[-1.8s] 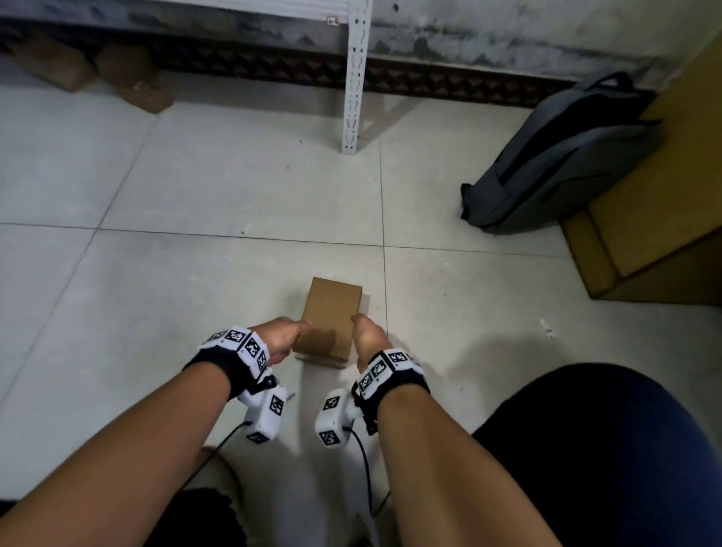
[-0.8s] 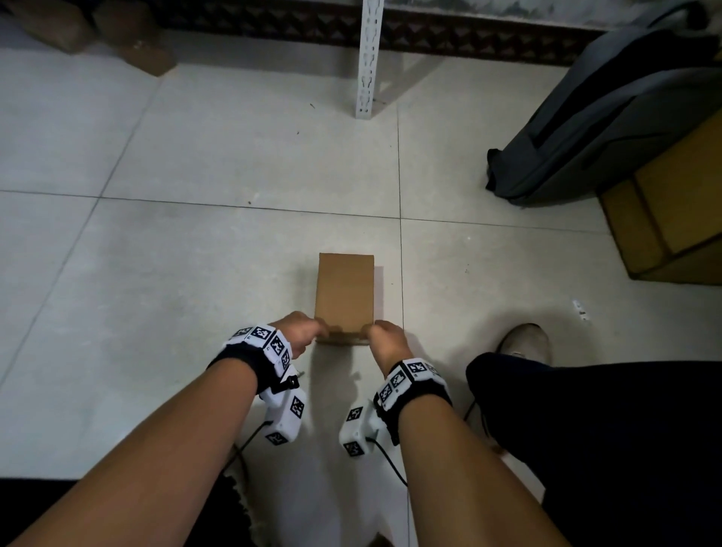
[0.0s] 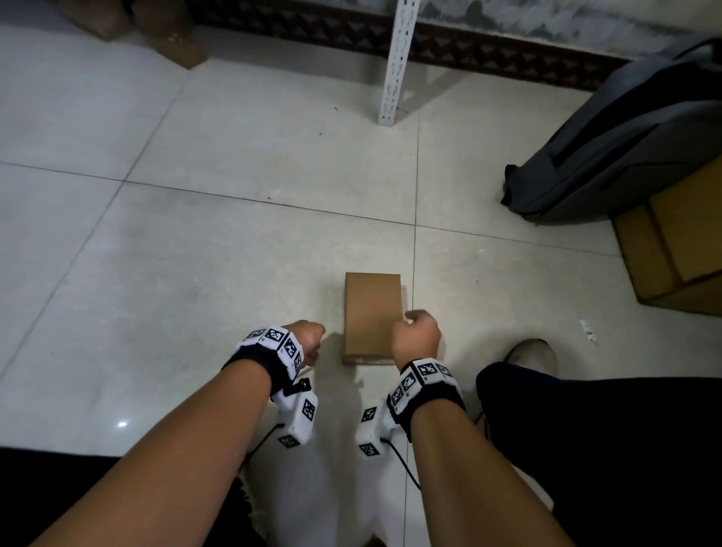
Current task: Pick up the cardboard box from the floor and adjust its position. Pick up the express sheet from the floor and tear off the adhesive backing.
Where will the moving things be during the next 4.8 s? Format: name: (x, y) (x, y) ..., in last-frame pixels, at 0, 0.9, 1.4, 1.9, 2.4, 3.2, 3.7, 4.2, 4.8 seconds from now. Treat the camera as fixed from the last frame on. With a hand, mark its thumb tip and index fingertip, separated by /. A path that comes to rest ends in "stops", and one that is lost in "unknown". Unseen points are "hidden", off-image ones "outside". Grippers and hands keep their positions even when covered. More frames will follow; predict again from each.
white express label with barcodes: hidden (266, 350) (263, 346) (281, 301) (350, 287) (408, 293) (396, 308) (395, 344) (392, 327)
left hand: (323, 333)/(325, 350) (277, 376)/(279, 382) (270, 371)/(270, 370) (275, 335)/(270, 330) (324, 310)/(320, 306) (369, 246)/(365, 250) (376, 264)/(374, 270) (368, 291)/(383, 294) (369, 290)/(378, 301)
right hand: (405, 328)/(405, 319) (292, 370)/(285, 358) (295, 366)/(287, 349) (312, 338)/(299, 343) (350, 276)/(358, 274) (405, 272)/(401, 268) (404, 269)/(403, 288) (391, 301)/(382, 319) (394, 286)/(393, 307)

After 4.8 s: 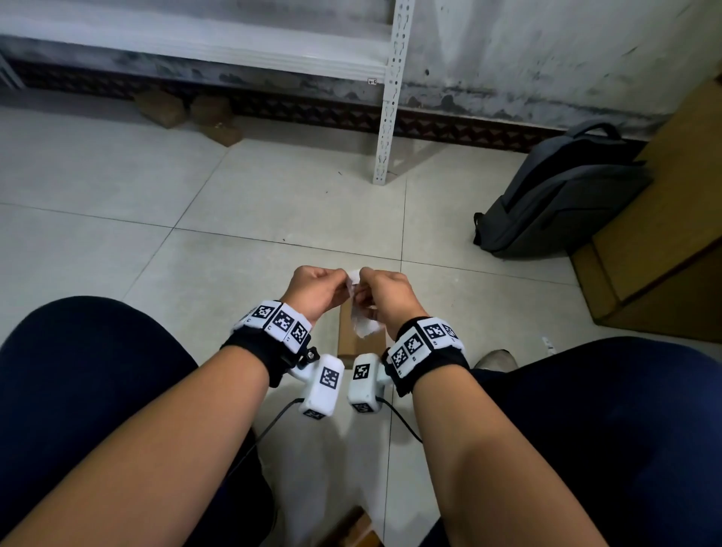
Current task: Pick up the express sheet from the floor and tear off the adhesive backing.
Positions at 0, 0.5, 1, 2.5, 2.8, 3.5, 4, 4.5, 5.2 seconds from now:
white express label with barcodes: (360, 305) (351, 307) (346, 302) (347, 280) (341, 289) (364, 296) (349, 306) (346, 314) (357, 286)
translucent white backing paper: hidden hidden hidden hidden hidden (338, 284) (329, 296) (322, 309) (320, 286)
left hand: (347, 283)/(351, 288) (348, 288)/(338, 282) (352, 280)/(351, 283) (326, 271)/(302, 266) (324, 270)/(306, 264) (342, 307)/(344, 299) (328, 319)/(329, 310) (335, 297)/(330, 299) (312, 282)/(318, 284)
right hand: (361, 279)/(359, 289) (357, 276)/(355, 290) (354, 294)/(353, 299) (366, 280)/(359, 294) (362, 281)/(362, 294) (371, 285)/(374, 292) (363, 300)/(368, 302) (354, 302)/(351, 303) (370, 288)/(365, 288)

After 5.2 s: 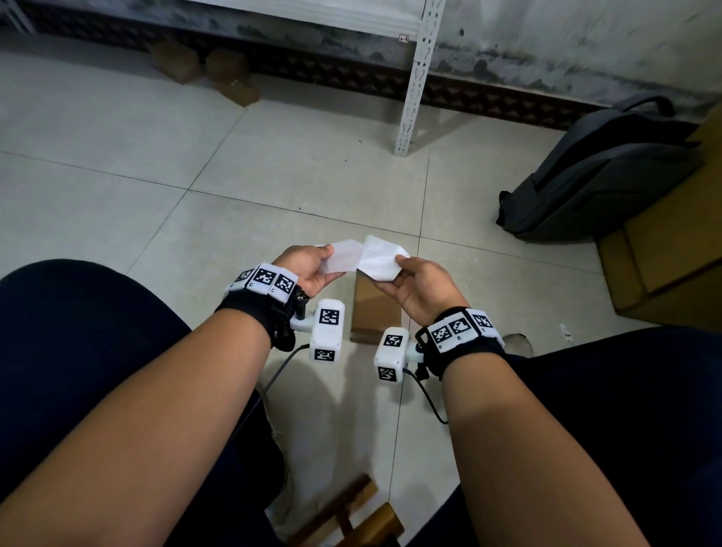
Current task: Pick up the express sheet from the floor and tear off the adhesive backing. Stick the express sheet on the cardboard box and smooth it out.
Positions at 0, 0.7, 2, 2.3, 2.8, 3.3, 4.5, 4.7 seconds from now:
white express label with barcodes: (381, 258) (413, 266) (385, 315) (383, 308) (386, 306) (377, 301) (380, 287) (383, 291)
translucent white backing paper: (342, 256) (314, 265) hidden (305, 310) stops
left hand: (334, 252)/(341, 254) (313, 262)/(306, 261) (328, 314)/(341, 310) (377, 315)/(380, 293) (376, 290)/(380, 299) (364, 295)/(371, 287) (371, 292)/(376, 271) (375, 300)/(380, 276)
right hand: (395, 261)/(388, 261) (422, 271)/(417, 267) (396, 313)/(395, 311) (405, 308)/(393, 302) (397, 301)/(397, 301) (383, 310)/(381, 292) (392, 298)/(394, 281) (389, 299)/(394, 283)

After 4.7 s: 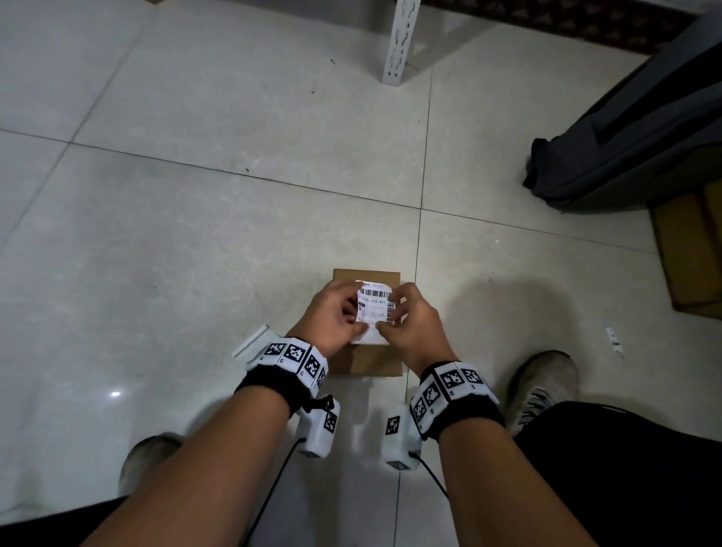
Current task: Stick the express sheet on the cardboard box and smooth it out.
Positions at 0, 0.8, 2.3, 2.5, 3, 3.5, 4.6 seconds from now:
white express label with barcodes: (373, 311) (366, 321) (363, 327) (355, 325) stops
left hand: (362, 327)/(369, 288) (360, 334)/(363, 291) (357, 332)/(339, 282) (351, 323)/(333, 284) (339, 316)/(332, 284) (341, 327)/(328, 284) (343, 376)/(333, 289)
right hand: (384, 327)/(390, 301) (386, 344)/(374, 290) (371, 336)/(372, 287) (361, 335)/(374, 293) (354, 344)/(381, 307) (352, 354)/(378, 303) (379, 362)/(373, 286)

